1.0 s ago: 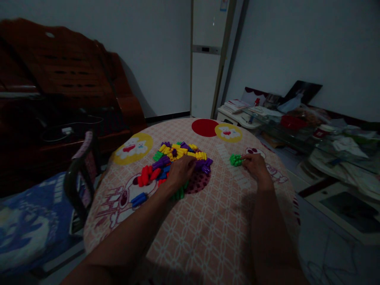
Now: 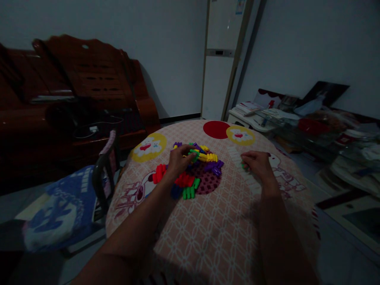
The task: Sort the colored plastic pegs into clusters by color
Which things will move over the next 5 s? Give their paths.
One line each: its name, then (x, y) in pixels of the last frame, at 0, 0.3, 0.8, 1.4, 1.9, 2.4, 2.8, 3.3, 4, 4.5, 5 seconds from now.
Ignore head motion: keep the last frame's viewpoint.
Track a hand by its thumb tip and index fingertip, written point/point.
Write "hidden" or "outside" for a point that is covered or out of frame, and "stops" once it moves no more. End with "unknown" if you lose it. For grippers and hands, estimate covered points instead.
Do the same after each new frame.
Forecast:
green plastic peg block: (194, 155) (215, 168) (261, 155) (252, 163) (252, 163) (252, 163) hidden hidden hidden hidden hidden
green plastic peg block: hidden (178, 157) (178, 157) (178, 157) (179, 155) (180, 154) (208, 158) (225, 156) (253, 162) stops
green plastic peg block: (191, 144) (191, 144) (191, 144) (191, 144) (191, 144) (191, 144) (191, 144) (191, 144) (191, 144) (191, 144) (199, 150)
left hand: (195, 154)/(196, 149) (215, 174)/(217, 160) (212, 169)/(215, 161) (212, 171)/(216, 164) (175, 151)/(177, 151) (181, 157)/(182, 150) (208, 160)/(205, 154) (212, 165)/(211, 160) (210, 166)/(212, 162) (187, 144)/(190, 140) unknown
right hand: (240, 157)/(240, 158) (216, 170)/(216, 170) (263, 155)/(262, 158) (257, 159)/(256, 165) (262, 158)/(260, 160) (262, 158)/(259, 160) (241, 152)/(240, 156) (229, 159)/(230, 160) (259, 160)/(258, 161) (266, 159)/(264, 159) (265, 159)/(262, 159)

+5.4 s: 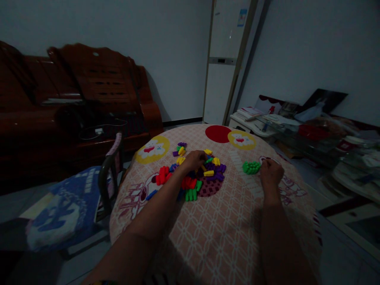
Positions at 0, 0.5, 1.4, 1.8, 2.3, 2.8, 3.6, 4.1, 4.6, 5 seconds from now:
green plastic peg block: (209, 160) (207, 161) (207, 161) (207, 161) (206, 160) (204, 162) (210, 159) (264, 171) (258, 169) hidden
green plastic peg block: (179, 148) (182, 149) (187, 140) (193, 142) (196, 141) (196, 150) (196, 148) (224, 165) (229, 170) (231, 168)
left hand: (201, 162)/(208, 160) (184, 149)/(184, 145) (189, 141)/(186, 148) (195, 143)/(190, 139) (201, 143)/(197, 141) (199, 148)/(195, 150) (200, 147)/(196, 149) (226, 165)/(223, 165) (229, 172)/(227, 171) (230, 171)/(229, 168)
right hand: (265, 161)/(261, 161) (210, 166)/(207, 157) (217, 163)/(214, 163) (210, 165)/(207, 156) (208, 166)/(204, 162) (207, 166)/(205, 157) (211, 162)/(210, 160) (268, 166)/(266, 167) (265, 167)/(261, 168) (243, 164)/(242, 165)

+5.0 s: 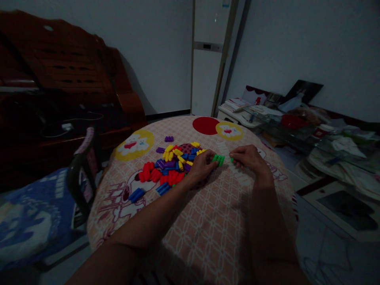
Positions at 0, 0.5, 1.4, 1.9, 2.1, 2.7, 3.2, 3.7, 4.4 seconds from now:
green plastic peg block: (218, 160) (242, 157) (239, 159) hidden hidden hidden hidden hidden hidden
green plastic peg block: (186, 180) (186, 180) (186, 180) (186, 180) (188, 172) (193, 151) (202, 153) (246, 147) (237, 151)
left hand: (218, 163)/(216, 160) (218, 163)/(219, 157) (213, 164)/(216, 164) (183, 172)/(183, 171) (194, 184)/(191, 177) (201, 156)/(198, 154) (205, 151)/(200, 157) (206, 157)/(204, 159) (205, 159)/(204, 160)
right hand: (230, 155)/(229, 156) (245, 161)/(245, 160) (242, 154)/(243, 155) (237, 151)/(238, 153) (238, 150)/(239, 152) (223, 155)/(225, 153) (202, 161)/(202, 159) (250, 149)/(247, 147) (239, 148)/(235, 147)

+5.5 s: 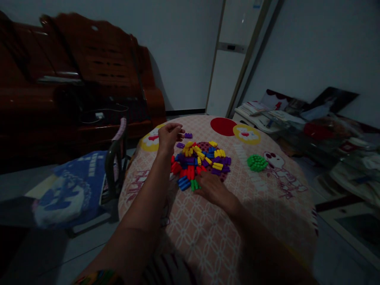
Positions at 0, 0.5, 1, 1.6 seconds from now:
green plastic peg block: (195, 184) (223, 173) (245, 170) (265, 167)
right hand: (196, 190)/(196, 184) (228, 175)/(225, 178) unknown

